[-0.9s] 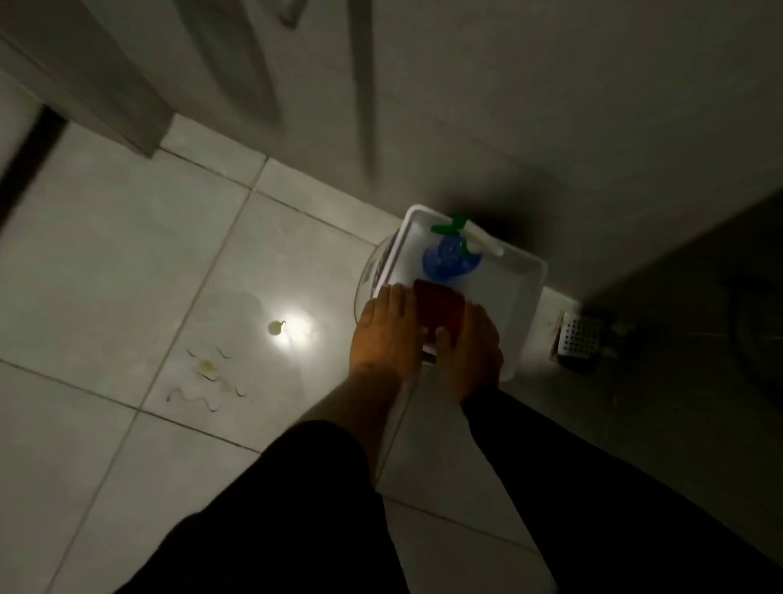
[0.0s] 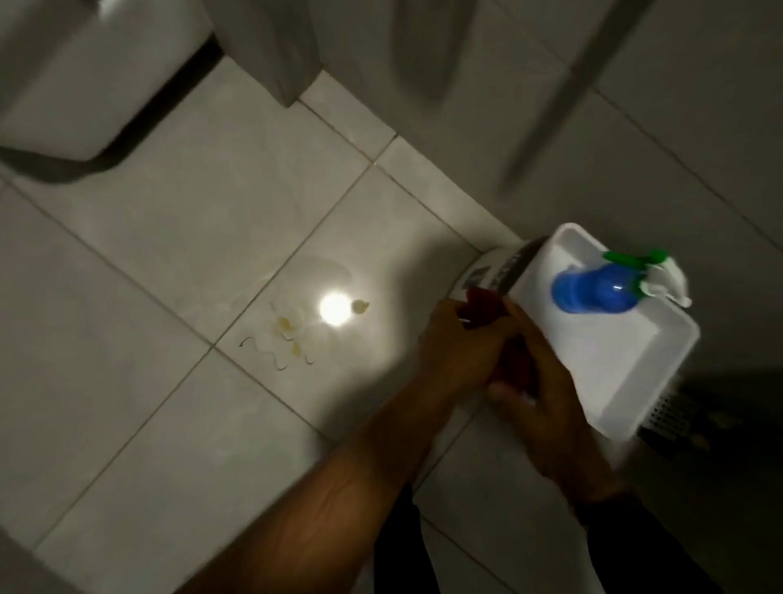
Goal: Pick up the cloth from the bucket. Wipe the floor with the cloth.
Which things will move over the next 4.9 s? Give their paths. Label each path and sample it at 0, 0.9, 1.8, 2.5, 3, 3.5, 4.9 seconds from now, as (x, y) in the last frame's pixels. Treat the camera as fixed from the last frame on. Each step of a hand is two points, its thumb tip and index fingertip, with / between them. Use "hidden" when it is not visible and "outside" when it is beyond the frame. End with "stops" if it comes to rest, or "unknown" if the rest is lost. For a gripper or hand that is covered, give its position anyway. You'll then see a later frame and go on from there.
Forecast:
red cloth: (502, 337) (250, 303) (306, 371) (249, 331) (214, 324) (343, 287) (273, 393)
left hand: (502, 320)/(496, 325) (225, 392)/(198, 377) stops
right hand: (468, 382)/(484, 306) (247, 318)/(241, 283) (299, 368)/(295, 346) (251, 345)/(243, 312) (222, 350)/(210, 321) (335, 301)/(347, 271) (274, 406)/(261, 377)

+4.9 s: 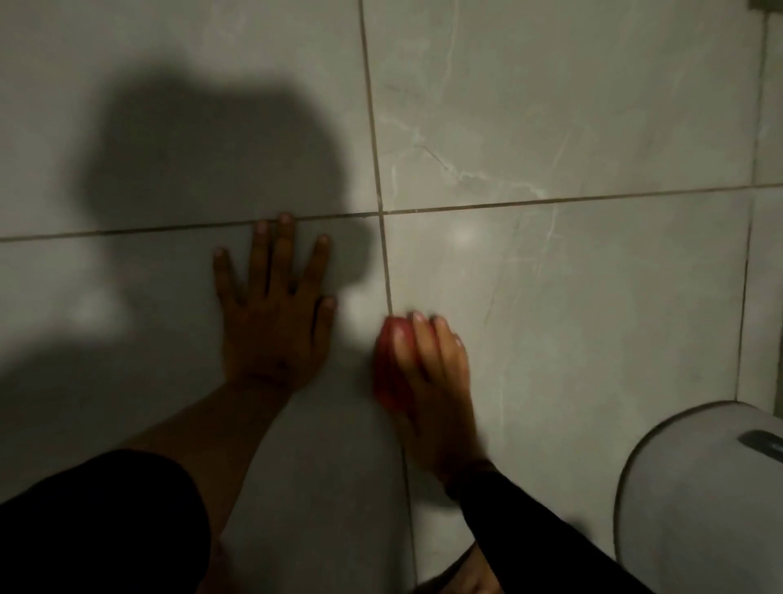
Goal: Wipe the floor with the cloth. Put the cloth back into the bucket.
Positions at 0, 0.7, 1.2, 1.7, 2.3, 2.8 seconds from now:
red cloth: (399, 361) (448, 439) (425, 321) outside outside outside
left hand: (323, 297)/(310, 235) (321, 296)/(311, 234) (326, 300)/(315, 239) outside outside outside
right hand: (381, 380)/(398, 322) (454, 440)/(471, 396) (410, 349)/(442, 289) outside outside outside

